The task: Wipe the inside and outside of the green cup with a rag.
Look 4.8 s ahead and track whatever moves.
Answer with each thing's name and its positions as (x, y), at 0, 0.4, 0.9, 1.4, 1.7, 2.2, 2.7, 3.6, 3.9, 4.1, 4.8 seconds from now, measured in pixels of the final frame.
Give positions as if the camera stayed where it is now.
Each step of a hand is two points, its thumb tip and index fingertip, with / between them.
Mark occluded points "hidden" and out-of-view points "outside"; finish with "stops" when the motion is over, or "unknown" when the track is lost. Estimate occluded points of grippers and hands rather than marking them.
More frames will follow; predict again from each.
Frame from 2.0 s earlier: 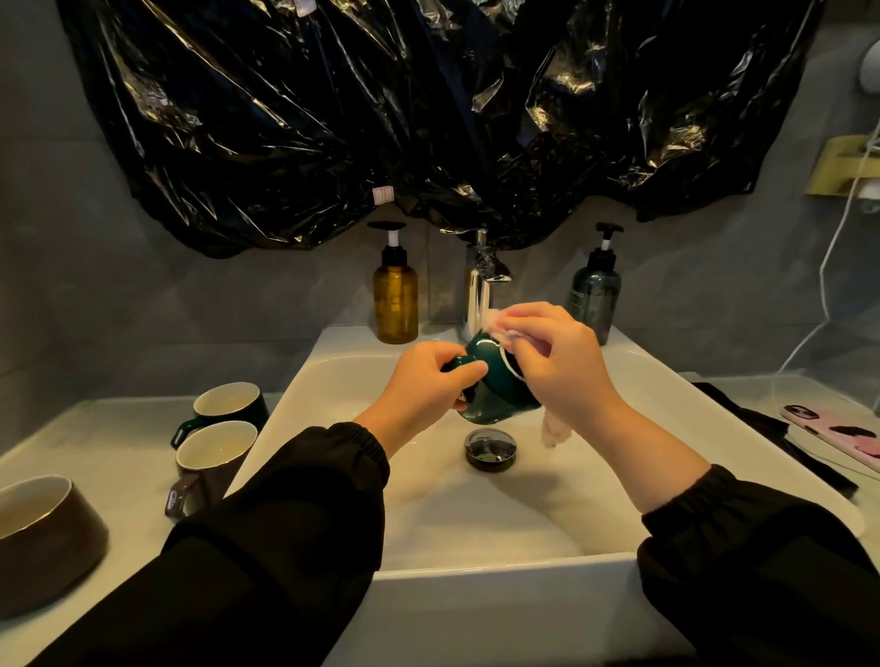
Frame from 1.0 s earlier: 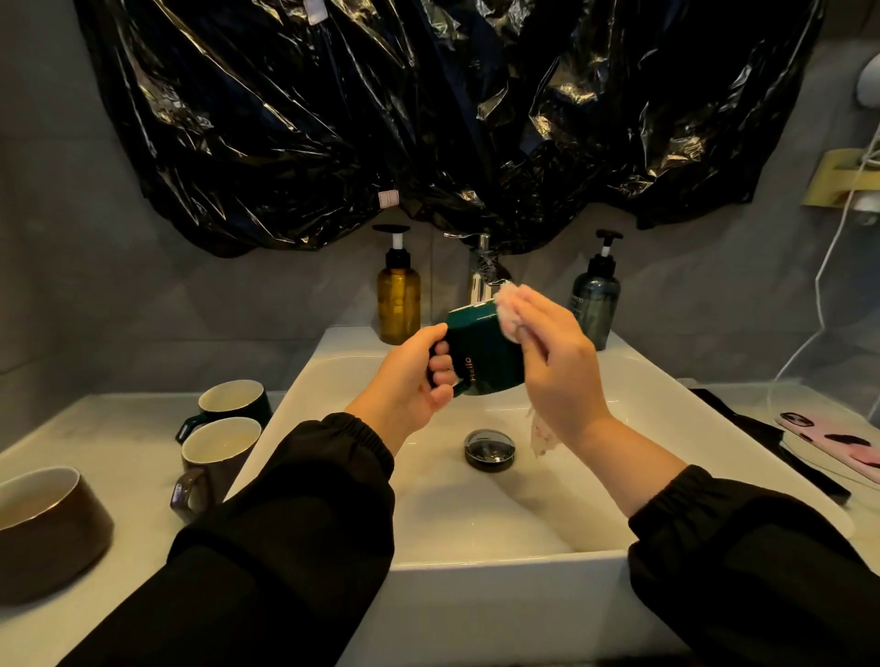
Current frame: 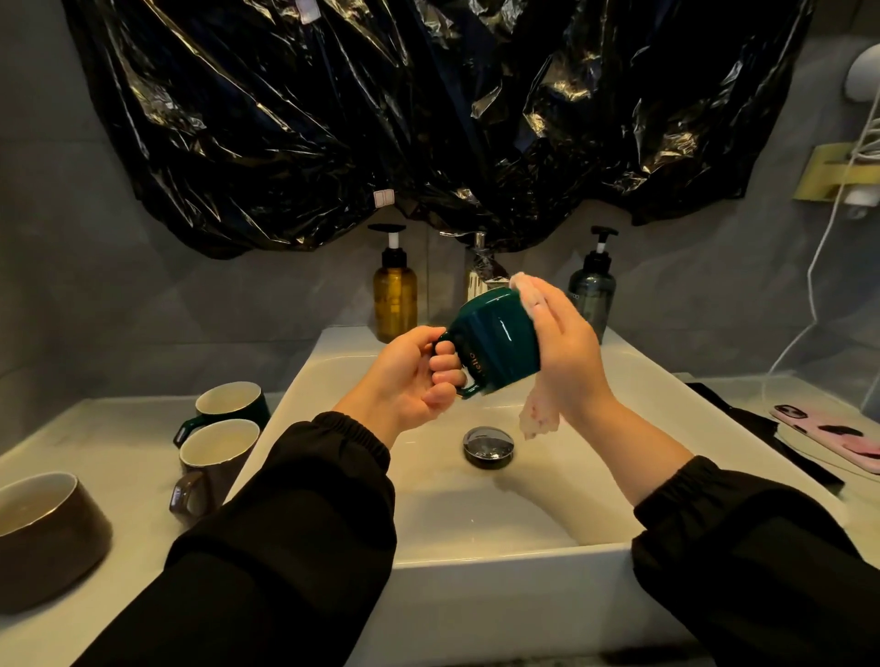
dark green mug: (495, 340) (500, 323) (495, 318) (504, 392) (481, 373) (463, 368) (448, 364) (441, 350) (443, 341) (454, 348) (452, 336)
pink patterned rag: (538, 399) (540, 406) (540, 397) (577, 419) (571, 361) (553, 384) (533, 388) (507, 376) (529, 401) (527, 402) (529, 414)
left hand: (445, 335)/(445, 352) (438, 320)/(446, 343) (452, 316)/(463, 342) (516, 371)/(489, 344) (475, 347)/(459, 354) (453, 339)/(447, 360) (437, 332)/(436, 358) (421, 326)/(447, 353) (421, 316)/(428, 337) (446, 322)/(428, 330) (442, 318)/(422, 333)
right hand: (529, 296)/(506, 280) (529, 342)/(504, 351) (533, 324)/(514, 331) (519, 354)/(511, 369) (579, 300)/(556, 325) (530, 336)/(517, 340) (512, 336)/(499, 336) (484, 339)/(483, 329) (522, 322)/(513, 320) (504, 342)/(490, 342) (496, 335)/(483, 365)

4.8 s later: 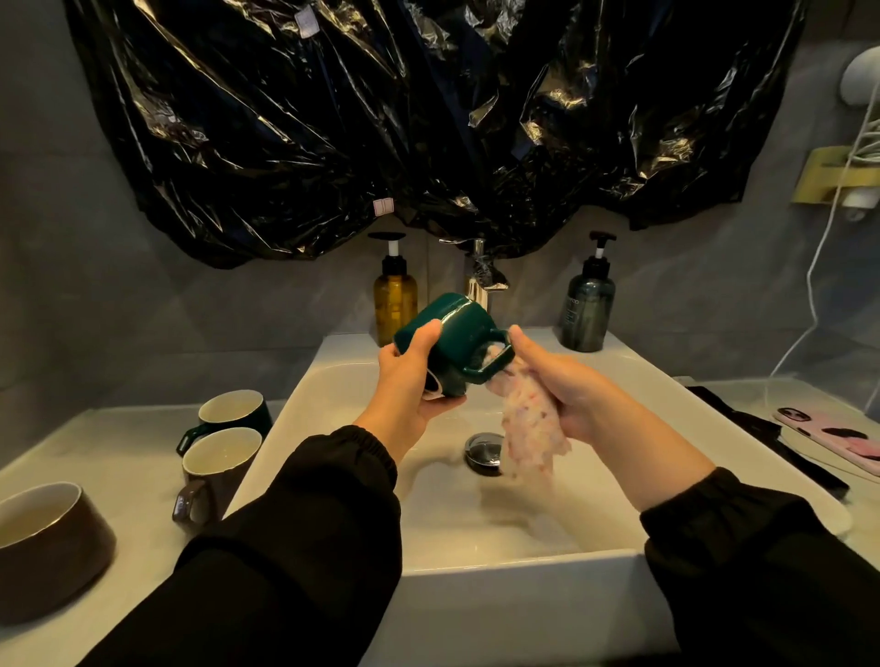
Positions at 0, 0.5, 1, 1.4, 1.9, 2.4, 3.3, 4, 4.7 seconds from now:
dark green mug: (452, 342) (474, 375) (465, 367) (437, 363) (477, 368) (469, 394) (476, 391) (451, 381) (479, 324)
pink patterned rag: (529, 419) (554, 426) (515, 381) (479, 412) (533, 386) (549, 430) (522, 420) (434, 328) (520, 370)
left hand: (442, 325)/(422, 340) (489, 357)/(458, 341) (455, 336)/(470, 366) (440, 330)/(470, 358) (465, 342)/(484, 364) (468, 358)/(484, 385) (463, 361)/(455, 389) (425, 344)/(424, 360) (431, 321)/(434, 352)
right hand: (496, 341)/(483, 371) (498, 347)/(509, 371) (496, 320)/(483, 312) (460, 370)/(455, 365) (516, 318)/(504, 320) (503, 376)/(490, 375) (491, 367)/(490, 375) (453, 368)/(423, 354) (495, 345)/(453, 344)

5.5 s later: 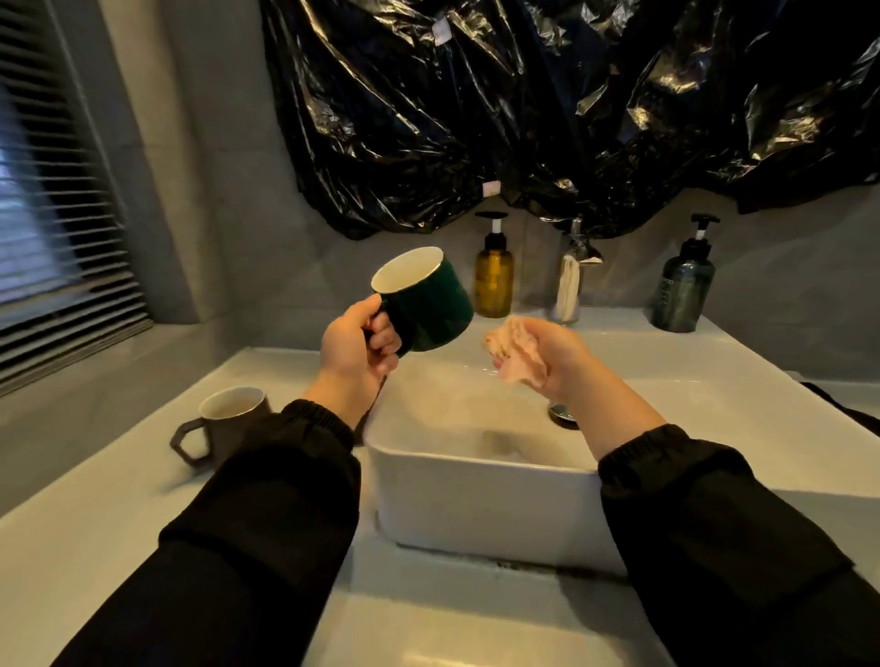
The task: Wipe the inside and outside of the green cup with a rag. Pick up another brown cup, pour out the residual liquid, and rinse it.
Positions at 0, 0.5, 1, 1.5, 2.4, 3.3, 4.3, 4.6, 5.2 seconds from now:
dark green mug: (422, 298) (279, 428) (296, 454) (284, 442) stops
pink patterned rag: (516, 352) (442, 406) (440, 414) (278, 444) (320, 561) hidden hidden hidden hidden
brown mug: (231, 422) (231, 422) (231, 422) (231, 422) (200, 389) (585, 362) (582, 321) (583, 318) (580, 364)
left hand: (376, 301)/(377, 329) (239, 428)/(232, 457) (263, 455)/(266, 480) (184, 425)/(139, 408) (150, 385)/(160, 404) (551, 363)/(554, 371) (546, 353)/(543, 341) (541, 354)/(540, 340) (551, 362)/(554, 378)
right hand: (517, 320)/(505, 333) (412, 352)/(421, 351) (405, 363)/(415, 358) (249, 413)/(270, 404) (274, 446)/(265, 439) (590, 319)/(572, 362) (575, 324)/(602, 294) (575, 328)/(599, 283) (601, 328)/(599, 375)

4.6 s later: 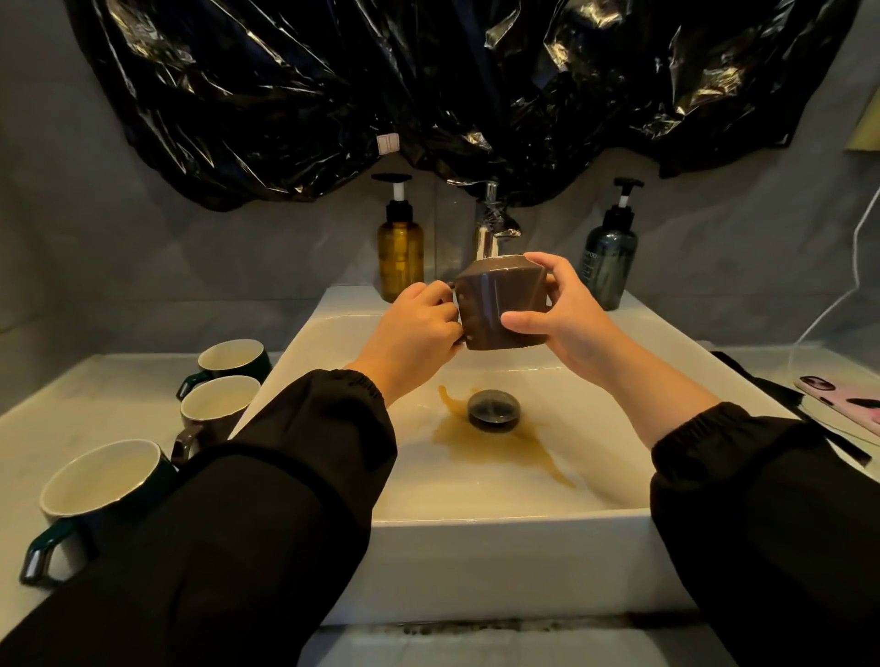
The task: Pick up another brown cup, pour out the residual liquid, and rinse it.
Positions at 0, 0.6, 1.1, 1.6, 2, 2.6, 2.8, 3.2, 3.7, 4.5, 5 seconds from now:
brown mug: (502, 303) (502, 355) (443, 295) (428, 297) (426, 302) (426, 301) (426, 303) (447, 311) (496, 317) (488, 321) (510, 318)
chrome faucet lever: (478, 186) (478, 186) (477, 187) (472, 180) (474, 168) (476, 161) (477, 160) (478, 166) (483, 177) stops
left hand: (455, 348)/(454, 332) (467, 358)/(471, 378) (412, 280)/(420, 295) (395, 281)/(404, 294) (392, 284)/(404, 298) (389, 282)/(401, 296) (391, 283)/(402, 297) (407, 290)/(416, 304) (461, 310)/(466, 312) (460, 323)/(461, 333) (479, 324)/(481, 327)
right hand: (492, 317)/(518, 260) (523, 314)/(523, 366) (483, 193)/(488, 175) (457, 178)/(463, 175) (469, 161)/(469, 166) (468, 156)/(469, 163) (468, 155)/(470, 161) (471, 161)/(472, 148) (506, 298)/(507, 331) (467, 317)/(515, 278) (504, 343)/(530, 273)

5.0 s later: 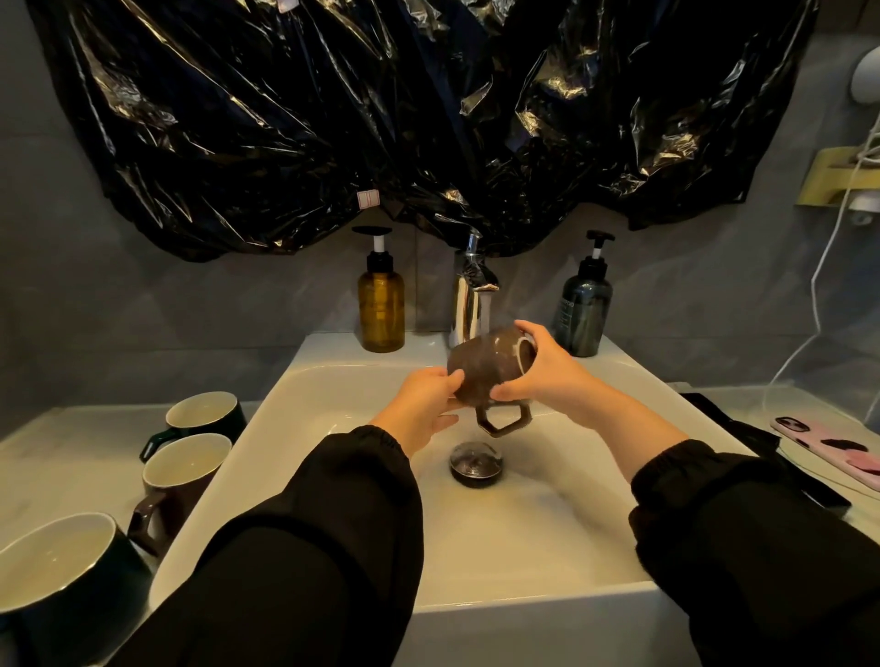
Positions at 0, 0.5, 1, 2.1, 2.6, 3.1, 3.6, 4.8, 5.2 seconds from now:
brown mug: (491, 367) (489, 380) (494, 375) (482, 373) (494, 385) (518, 382) (521, 383) (471, 366) (504, 371)
left hand: (460, 375)/(463, 377) (459, 362)/(467, 370) (472, 360)/(479, 357) (455, 359)/(457, 356) (466, 367)/(463, 374) (493, 357)/(493, 365) (494, 358)/(495, 368) (431, 348)/(442, 363) (467, 348)/(475, 361)
right hand: (485, 395)/(510, 323) (504, 420)/(488, 334) (501, 339)/(493, 371) (484, 343)/(483, 369) (487, 368)/(502, 368) (513, 370)/(508, 366) (522, 371)/(514, 369) (460, 391)/(491, 319) (509, 392)/(508, 339)

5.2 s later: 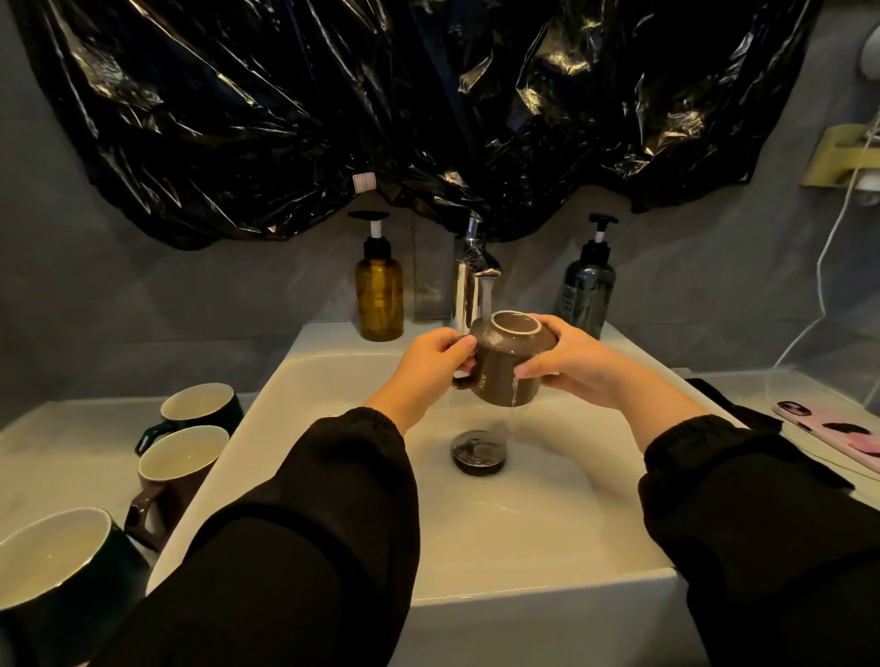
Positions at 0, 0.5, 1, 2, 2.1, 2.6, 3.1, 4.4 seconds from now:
brown mug: (506, 358) (491, 363) (477, 363) (504, 361) (492, 357) (512, 374) (482, 368) (530, 350)
left hand: (468, 335)/(477, 348) (442, 335)/(453, 343) (428, 351)/(446, 364) (465, 368)/(464, 371) (459, 366)/(460, 370) (470, 357)/(475, 373) (446, 383)/(450, 400) (490, 385)/(502, 362)
right hand: (511, 379)/(510, 326) (477, 355)/(500, 324) (485, 344)/(487, 331) (503, 320)/(523, 343) (493, 319)/(510, 337) (512, 330)/(528, 375) (483, 331)/(493, 347) (530, 361)/(524, 312)

